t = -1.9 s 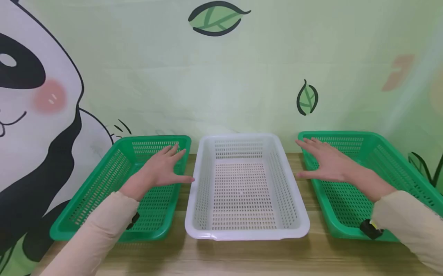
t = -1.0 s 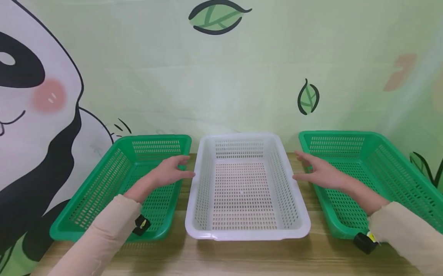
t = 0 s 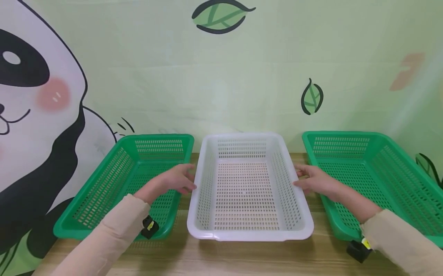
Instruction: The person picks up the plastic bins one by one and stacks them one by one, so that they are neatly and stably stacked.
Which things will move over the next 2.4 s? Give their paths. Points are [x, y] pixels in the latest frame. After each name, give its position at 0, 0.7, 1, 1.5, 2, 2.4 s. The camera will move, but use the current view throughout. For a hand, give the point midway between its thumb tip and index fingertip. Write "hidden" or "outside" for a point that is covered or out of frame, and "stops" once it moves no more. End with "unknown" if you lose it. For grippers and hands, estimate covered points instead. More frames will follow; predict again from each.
white perforated plastic bin: [246, 189] [247, 188] [246, 187] [245, 183] [240, 179] [231, 177]
left hand: [195, 173] [196, 176] [196, 175] [192, 172] [190, 167] [179, 165]
right hand: [283, 171] [286, 171] [284, 169] [285, 164] [284, 157] [278, 154]

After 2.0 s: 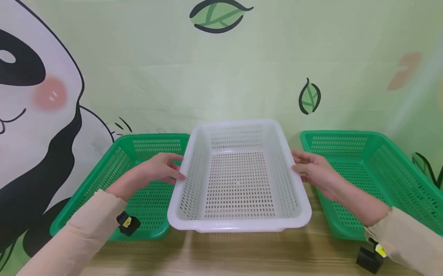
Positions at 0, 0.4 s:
white perforated plastic bin: [238, 179] [229, 177]
left hand: [187, 166] [176, 165]

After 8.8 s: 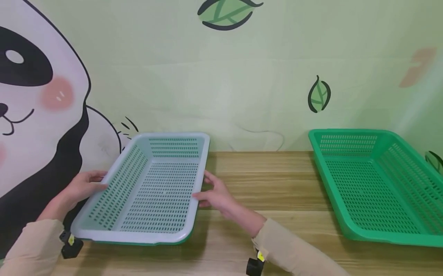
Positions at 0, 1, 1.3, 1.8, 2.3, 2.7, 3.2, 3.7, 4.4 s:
white perforated plastic bin: [153, 189] [164, 187] [168, 186] [174, 186] [178, 185] [183, 184] [186, 183] [186, 183] [192, 182]
green perforated plastic bin: [153, 191] [164, 190] [168, 189] [174, 188] [179, 187] [183, 186] [186, 185] [186, 186] [192, 184]
left hand: [115, 176] [125, 176] [130, 175] [135, 174] [140, 172] [143, 171] [148, 170] [147, 170] [152, 170]
right hand: [197, 179] [207, 178] [210, 177] [216, 176] [221, 175] [225, 175] [229, 175] [230, 174] [235, 173]

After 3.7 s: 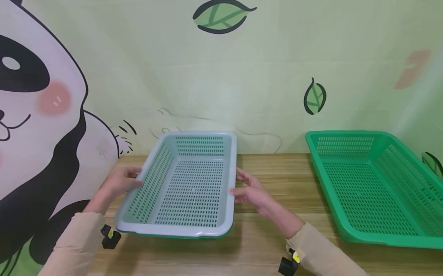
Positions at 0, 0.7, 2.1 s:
white perforated plastic bin: [186, 186] [192, 184] [195, 184]
green perforated plastic bin: [186, 188] [192, 187] [195, 187]
left hand: [147, 173] [152, 172] [162, 160]
right hand: [230, 177] [235, 175] [256, 161]

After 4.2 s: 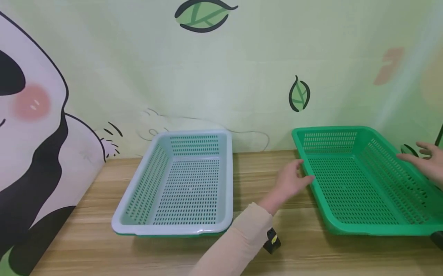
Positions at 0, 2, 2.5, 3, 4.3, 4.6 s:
green perforated plastic bin: [357, 180] [347, 174] [333, 168] [317, 162] [266, 151] hidden
left hand: [299, 165] [293, 169] [276, 164] [258, 157] [201, 147] unknown

